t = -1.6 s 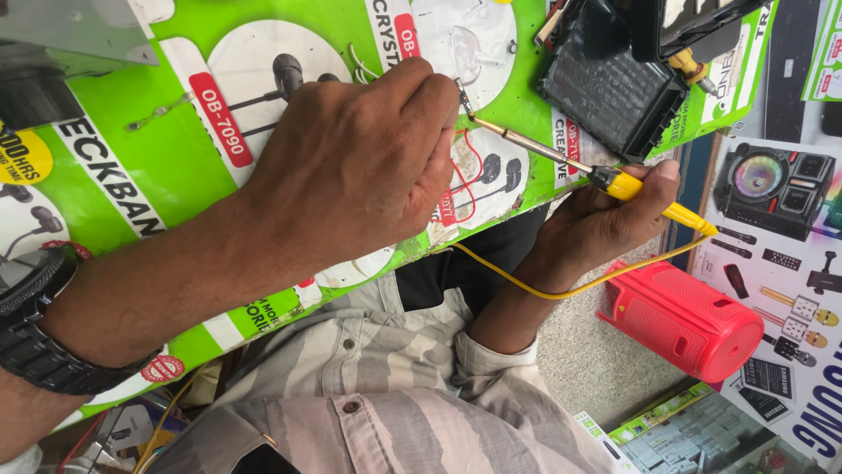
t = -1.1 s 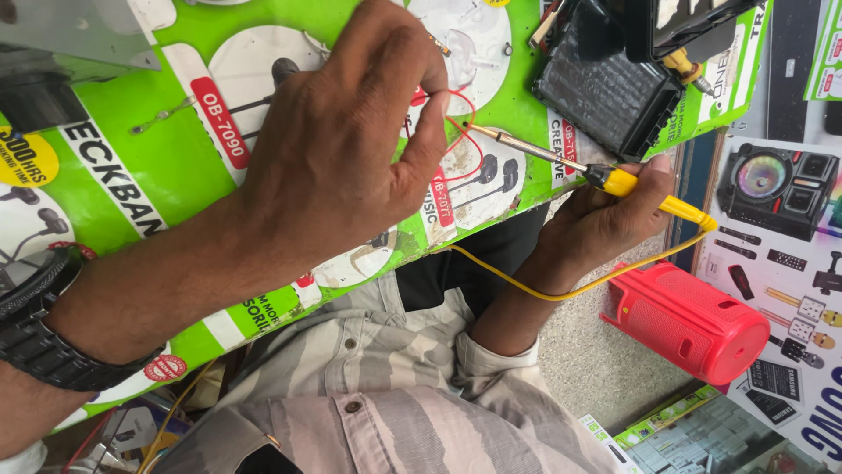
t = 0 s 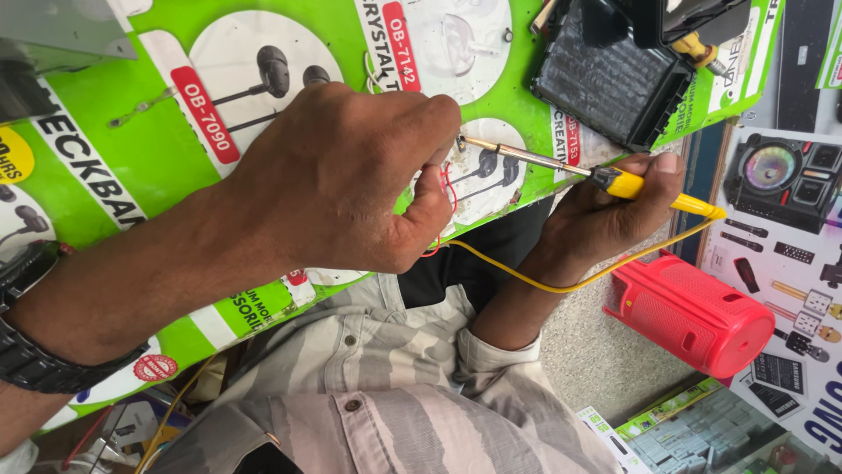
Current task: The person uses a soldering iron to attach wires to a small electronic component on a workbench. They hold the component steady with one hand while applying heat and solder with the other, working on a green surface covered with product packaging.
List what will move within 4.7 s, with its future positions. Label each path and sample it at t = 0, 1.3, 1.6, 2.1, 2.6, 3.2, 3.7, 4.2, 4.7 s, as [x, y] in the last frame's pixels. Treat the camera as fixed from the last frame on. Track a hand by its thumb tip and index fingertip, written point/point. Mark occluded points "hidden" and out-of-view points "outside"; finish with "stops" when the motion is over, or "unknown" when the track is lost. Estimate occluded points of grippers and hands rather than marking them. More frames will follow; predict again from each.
yellow soldering iron: [601, 176] [601, 178] [603, 179] [603, 178] [600, 178] [621, 182] [630, 195] [671, 174] [671, 173]
small electronic connector component: [460, 141] [453, 131] [453, 129] [454, 133] [452, 132] [451, 133] [446, 118] [461, 111] [455, 114]
red wires with small green circuit board: [449, 200] [442, 193] [442, 193] [441, 195] [439, 195] [440, 197] [433, 192] [449, 181] [445, 172]
left hand: [433, 176]/[418, 154] [435, 149]/[407, 144] [430, 149]/[407, 144] [430, 154]/[410, 143] [422, 161]/[410, 143] [420, 157]/[406, 147] [432, 147]/[416, 139] [447, 146]/[427, 136] [423, 136]/[412, 128]
right hand: [680, 166]/[647, 176] [677, 170]/[648, 178] [682, 173]/[643, 183] [684, 178]/[643, 183] [676, 169]/[647, 177] [688, 178]/[654, 191] [634, 232]/[662, 222] [715, 221]/[687, 194] [729, 142]/[786, 173]

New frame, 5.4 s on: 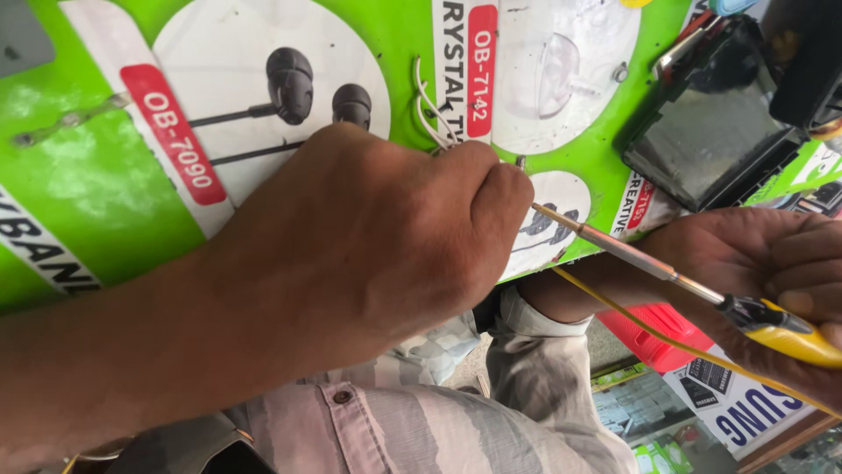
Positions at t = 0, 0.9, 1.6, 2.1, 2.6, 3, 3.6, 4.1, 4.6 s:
yellow soldering iron: [743, 311] [752, 324] [730, 323] [703, 348] [701, 349] [698, 341] [822, 289] [733, 262] [728, 255]
small electronic connector component: [521, 165] [528, 169] [532, 164] [530, 165] [535, 168] hidden hidden hidden [531, 243]
red wires with small green circuit board: hidden hidden hidden hidden [481, 316] [496, 288] [502, 308] [493, 302] hidden
left hand: [471, 219]/[474, 188] [498, 213]/[483, 196] [474, 219]/[483, 188] [463, 231]/[479, 189] [476, 241]/[469, 219] [465, 269]/[478, 215] [473, 263]/[467, 235] [476, 267]/[484, 217] [498, 271]/[485, 246]
right hand: [811, 289]/[807, 306] [789, 316]/[779, 319] [781, 350]/[794, 346] outside/[769, 390] outside/[786, 390] [840, 423]/outside outside outside/[811, 279] outside/[812, 270]

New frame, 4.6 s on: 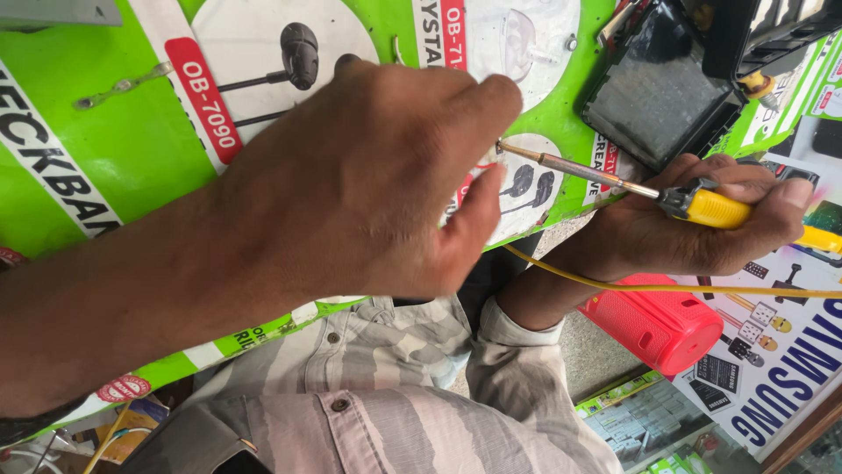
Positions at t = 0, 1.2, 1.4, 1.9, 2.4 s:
yellow soldering iron: [675, 200] [678, 197] [679, 198] [677, 226] [668, 238]
small electronic connector component: [499, 145] [490, 128] [491, 127] [489, 123] [490, 132]
left hand: [477, 177]/[464, 148] [445, 138]/[428, 134] [447, 136]/[434, 134] [451, 136]/[432, 120] [458, 142]/[429, 118]
right hand: [813, 197]/[742, 200] [816, 199]/[758, 188] [809, 199]/[759, 188] [766, 218]/[759, 214] [795, 292]/[721, 250]

